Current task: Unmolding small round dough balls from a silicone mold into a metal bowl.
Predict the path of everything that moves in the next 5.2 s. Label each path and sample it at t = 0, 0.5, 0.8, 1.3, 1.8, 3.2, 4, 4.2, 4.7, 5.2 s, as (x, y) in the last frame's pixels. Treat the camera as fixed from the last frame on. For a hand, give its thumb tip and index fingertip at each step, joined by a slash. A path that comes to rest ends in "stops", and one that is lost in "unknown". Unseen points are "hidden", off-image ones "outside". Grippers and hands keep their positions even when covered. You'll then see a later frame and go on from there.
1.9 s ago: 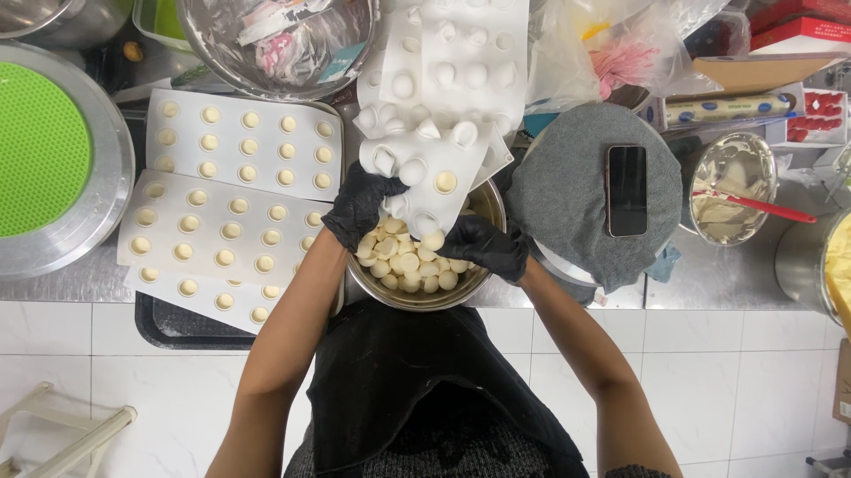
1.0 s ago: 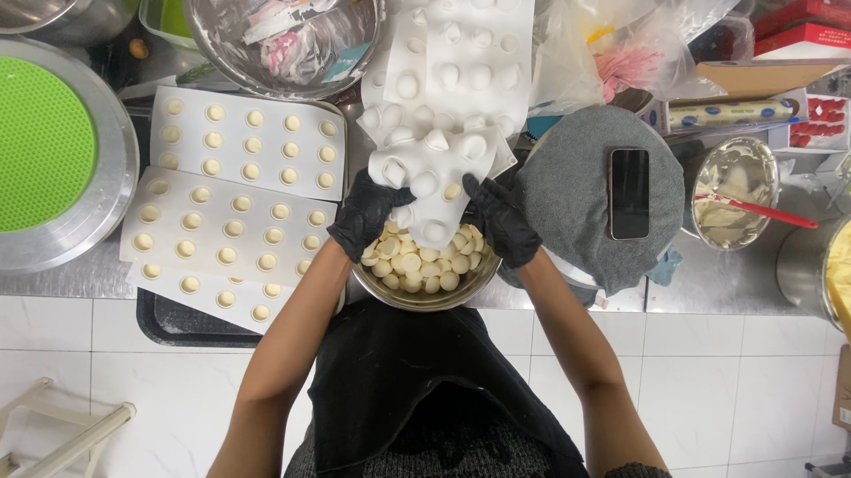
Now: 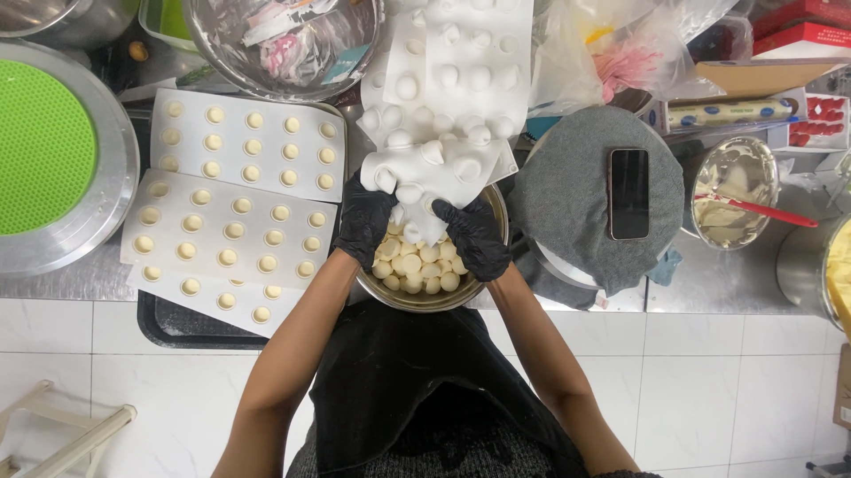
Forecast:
white silicone mold: (425, 182) (430, 184) (431, 180) (437, 181) (436, 180) (438, 29) (440, 64) stops
white silicone mold: (233, 230) (233, 230) (233, 230) (233, 230) (233, 230) (238, 262) (363, 237) (388, 269) (398, 265) (391, 239)
left hand: (399, 187)/(394, 170) (397, 180)/(398, 172) (394, 173)/(397, 161) (401, 172)/(402, 164) (418, 199)/(415, 163) (222, 288)/(215, 307) (303, 282)/(300, 242) (378, 263)/(381, 223) (429, 262)/(424, 234) (399, 238)/(400, 178)
right hand: (434, 207)/(435, 188) (451, 204)/(437, 188) (435, 211)/(436, 188) (442, 238)/(442, 196) (461, 231)/(465, 186) (415, 124)/(406, 78) (388, 168)/(363, 126) (411, 202)/(396, 185) (449, 148)/(437, 142) (459, 115)/(451, 108)

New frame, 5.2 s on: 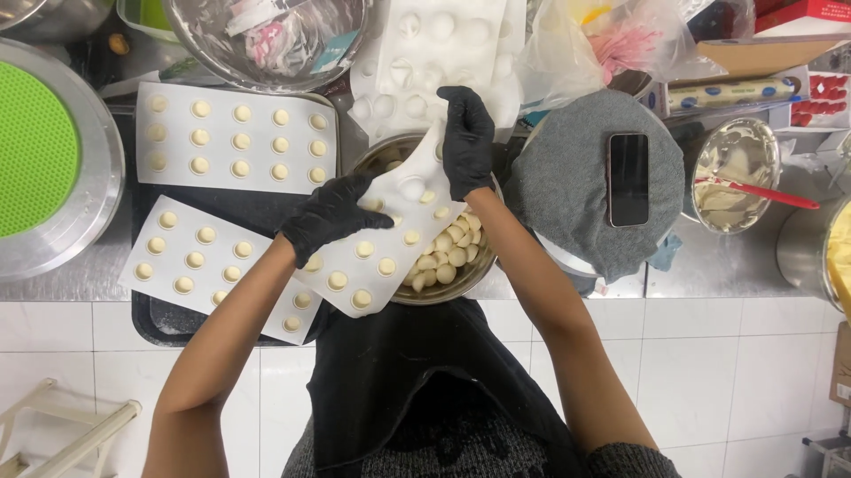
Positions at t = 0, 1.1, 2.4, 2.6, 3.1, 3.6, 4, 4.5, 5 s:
white silicone mold: (386, 228) (407, 213) (410, 210) (453, 171) (447, 138) (443, 149) (449, 148) (453, 135) (483, 167)
left hand: (393, 227)/(392, 166) (412, 240)/(413, 175) (367, 236)/(355, 229) (402, 271)/(400, 243) (405, 233)/(402, 218) (404, 241)/(407, 231) (419, 255)/(417, 206) (374, 210)/(369, 187) (431, 310)/(428, 284)
right hand: (451, 99)/(442, 93) (415, 69)/(402, 71) (483, 53)/(475, 44) (533, 11)/outside outside (468, 19)/(457, 16) (491, 22)/(481, 25) (574, 7)/(564, 28) (540, 0)/(533, 19)

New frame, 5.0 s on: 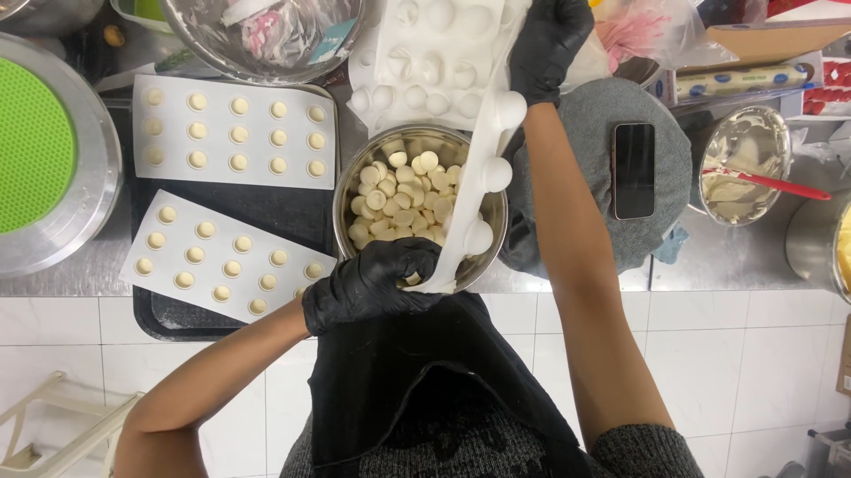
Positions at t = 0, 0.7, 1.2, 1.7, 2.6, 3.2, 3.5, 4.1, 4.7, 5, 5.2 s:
white silicone mold: (487, 159) (467, 117) (524, 135) (546, 157) (469, 218) (433, 195) (421, 191) (411, 192) (423, 194) stops
left hand: (434, 303)/(431, 277) (350, 186)/(357, 151) (334, 259)/(337, 251) (352, 291)/(366, 291) (491, 197)/(482, 143) (446, 193)/(451, 170) (435, 230)/(426, 182) (433, 224)/(430, 180) (438, 233)/(436, 215) (439, 251)/(439, 223) (435, 250)/(433, 219)
right hand: outside/(538, 8) outside (623, 1)/(603, 2) (660, 17)/(636, 31) (521, 90)/(505, 74) (472, 110)/(466, 110) (440, 128)/(439, 128) (423, 160)/(416, 143) (452, 166)/(447, 173) (452, 154)/(446, 135) (437, 158)/(430, 150)

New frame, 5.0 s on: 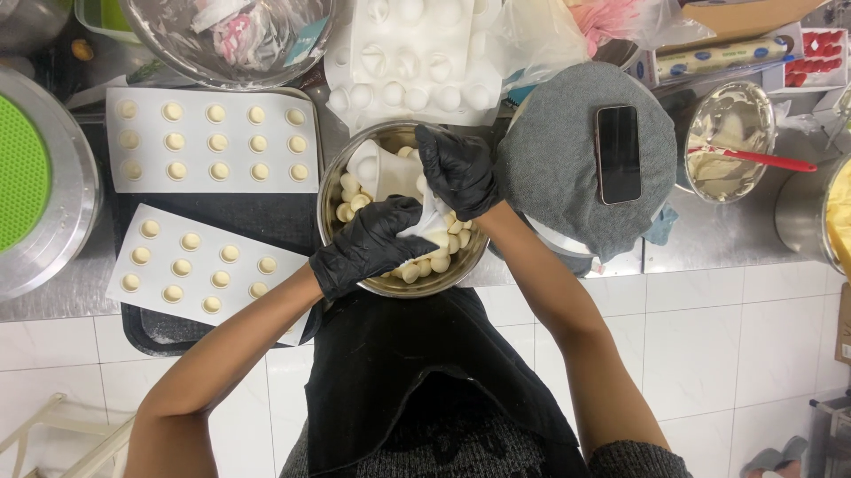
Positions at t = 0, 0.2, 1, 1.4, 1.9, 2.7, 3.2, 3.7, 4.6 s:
white silicone mold: (406, 189) (401, 189) (395, 191) (399, 201) (396, 194) (414, 150) (427, 133) (424, 137) (409, 137)
left hand: (424, 242)/(423, 214) (420, 242)/(417, 210) (433, 209)/(425, 183) (421, 227)/(422, 199) (410, 240)/(420, 206) (355, 220)/(379, 141) (423, 146)/(411, 158) (428, 149)/(423, 137) (428, 192)/(420, 152)
right hand: (429, 142)/(421, 124) (415, 148)/(406, 140) (410, 152)/(409, 162) (396, 165)/(388, 158) (394, 171)/(401, 177) (473, 65)/(477, 105) (538, 54)/(472, 68) (457, 97)/(459, 85) (458, 108)/(454, 99)

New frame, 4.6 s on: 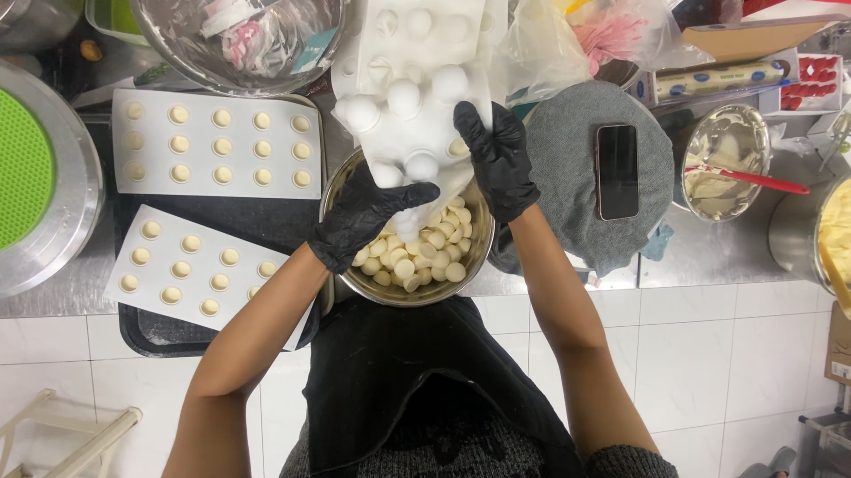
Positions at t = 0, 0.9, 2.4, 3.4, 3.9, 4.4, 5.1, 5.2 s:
white silicone mold: (415, 143) (416, 143) (410, 172) (384, 158) (414, 172) (404, 158) stops
left hand: (432, 198)/(426, 158) (418, 150)/(410, 132) (427, 223)/(414, 178) (386, 150)/(384, 141) (405, 133)/(405, 130) (411, 123)/(395, 134) (407, 122)/(399, 127) (408, 122)/(400, 128)
right hand: (464, 117)/(460, 108) (449, 141)/(445, 127) (444, 135)/(446, 135) (417, 150)/(430, 125) (437, 170)/(435, 134) (429, 166)/(414, 147) (451, 186)/(443, 145) (454, 187)/(443, 146)

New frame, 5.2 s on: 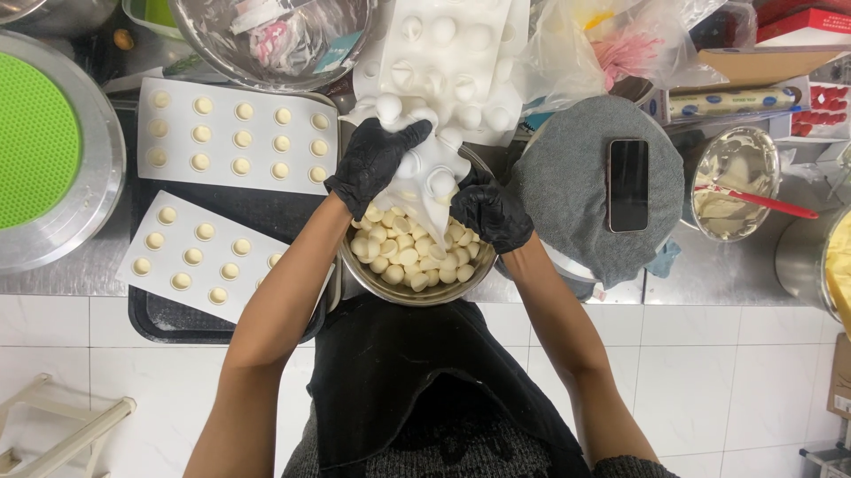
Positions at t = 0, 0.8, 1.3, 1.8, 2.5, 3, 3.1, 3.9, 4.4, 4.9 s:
white silicone mold: (419, 166) (419, 164) (417, 179) (411, 176) (414, 187) (430, 187) (434, 192) (415, 171) (418, 195) (414, 184)
left hand: (428, 127)/(418, 133) (425, 127)/(417, 132) (421, 130)/(431, 135) (405, 127)/(418, 135) (350, 128)/(381, 127) (432, 205)/(438, 182) (439, 206)/(440, 184) (424, 205)/(423, 183) (406, 185)/(416, 175) (403, 147)/(414, 140)
right hand: (467, 194)/(458, 153) (467, 194)/(469, 194) (454, 207)/(442, 168) (467, 189)/(449, 155) (449, 176)/(442, 155) (462, 178)/(467, 154) (471, 169)/(471, 153) (450, 163)/(444, 141) (443, 198)/(432, 177) (449, 212)/(445, 185)

